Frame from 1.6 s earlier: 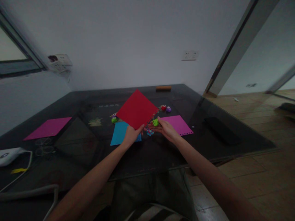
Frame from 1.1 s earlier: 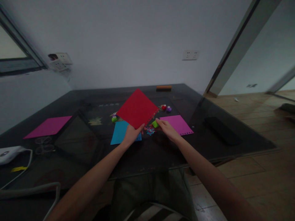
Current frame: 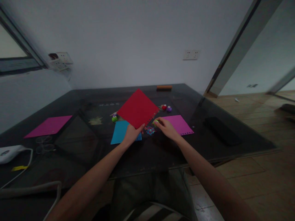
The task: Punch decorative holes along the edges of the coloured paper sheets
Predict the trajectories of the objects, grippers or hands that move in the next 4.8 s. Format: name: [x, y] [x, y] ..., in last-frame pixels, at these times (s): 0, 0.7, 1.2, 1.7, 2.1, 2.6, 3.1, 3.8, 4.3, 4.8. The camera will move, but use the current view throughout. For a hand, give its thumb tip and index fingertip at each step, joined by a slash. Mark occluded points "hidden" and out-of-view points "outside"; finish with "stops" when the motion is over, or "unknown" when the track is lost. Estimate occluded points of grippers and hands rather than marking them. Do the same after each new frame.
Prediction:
red paper sheet: [138, 109] [140, 107] [141, 107] [143, 109] [145, 111] [147, 112] [148, 112] [156, 116] [166, 118] [179, 123]
green craft punch: [155, 123] [158, 121] [161, 117] [176, 106] stops
left hand: [144, 123]/[146, 128] [142, 121]/[143, 125] [140, 119]/[141, 124] [141, 121]/[143, 125] [143, 122]/[144, 127] [144, 123]/[144, 127] [145, 124]/[144, 128] [143, 123]/[143, 122] [157, 123]/[157, 123] [166, 131]/[170, 129]
right hand: [154, 122]/[154, 123] [155, 123]/[156, 118] [160, 117]/[159, 114] [176, 106]/[176, 105] [173, 107]/[174, 106] [173, 107]/[173, 106] [167, 107]/[164, 110] [167, 115]/[166, 114] [175, 113]/[175, 111] [186, 119]/[184, 116]

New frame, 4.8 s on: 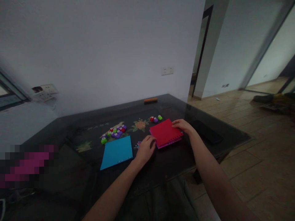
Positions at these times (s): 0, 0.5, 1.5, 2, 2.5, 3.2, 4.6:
left hand: [155, 143]/[158, 141] [161, 151]/[161, 142] [159, 148]/[160, 141] [159, 148]/[160, 141] [159, 148]/[160, 141] [159, 148]/[160, 141] [115, 143]/[116, 139]
right hand: [172, 127]/[171, 125] [171, 128]/[169, 126] [172, 127]/[170, 125] [172, 127]/[170, 125] [171, 126]/[170, 125] [167, 124]/[166, 124] [125, 142]/[125, 135]

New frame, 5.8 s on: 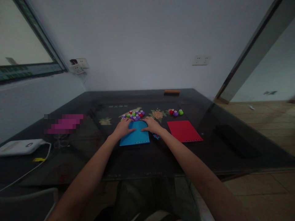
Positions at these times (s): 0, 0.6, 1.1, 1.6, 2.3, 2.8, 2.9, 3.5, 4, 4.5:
bright blue paper sheet: [136, 133] [136, 133] [135, 133] [137, 127] [143, 117] [153, 119] [152, 118] [153, 119] [155, 118] [158, 114]
left hand: [135, 129]/[134, 122] [136, 129]/[135, 122] [133, 126]/[134, 121] [133, 119]/[130, 114] [136, 120]/[136, 123] [146, 124]/[146, 129] [146, 124]/[146, 129] [146, 125]/[146, 130] [141, 121]/[141, 127] [128, 117]/[129, 117]
right hand: [142, 131]/[140, 120] [143, 128]/[142, 123] [143, 124]/[142, 123] [147, 118]/[148, 118] [153, 109]/[152, 109] [159, 127]/[157, 127] [160, 127]/[157, 127] [159, 129]/[157, 126] [159, 128]/[159, 126] [161, 124]/[162, 124]

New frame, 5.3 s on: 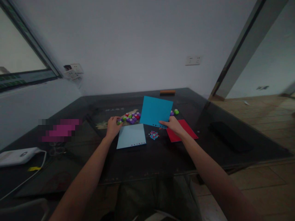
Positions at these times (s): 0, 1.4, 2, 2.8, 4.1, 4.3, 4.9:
bright blue paper sheet: [156, 112] [157, 111] [162, 107] [161, 108] [158, 108] [157, 109] [155, 110]
purple craft punch: [119, 119] [127, 113] [147, 124] [151, 126] stops
left hand: [122, 123]/[121, 119] [129, 116]/[127, 113] [145, 122]/[146, 119] [151, 125]/[151, 123] [152, 126]/[150, 124] stops
right hand: [158, 122]/[159, 121] [159, 121]/[160, 121] [162, 118]/[164, 114] [161, 118]/[162, 115] [159, 120]/[160, 116] [159, 120]/[159, 116] [157, 121]/[158, 119]

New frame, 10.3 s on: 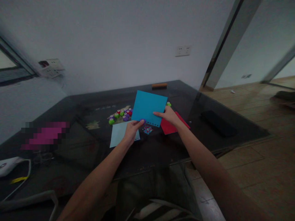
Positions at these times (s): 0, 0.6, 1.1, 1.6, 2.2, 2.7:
bright blue paper sheet: [149, 109] [151, 111] [154, 108] [155, 107] [156, 105] [162, 99]
left hand: [144, 121]/[145, 122] [147, 123]/[146, 124] [147, 128]/[147, 123] [141, 133]/[148, 123] [141, 132]/[148, 122] [144, 126]/[144, 120]
right hand: [154, 113]/[154, 109] [156, 111]/[158, 103] [158, 108]/[160, 103] [158, 107]/[161, 102] [160, 106]/[163, 102] [166, 101]/[169, 98]

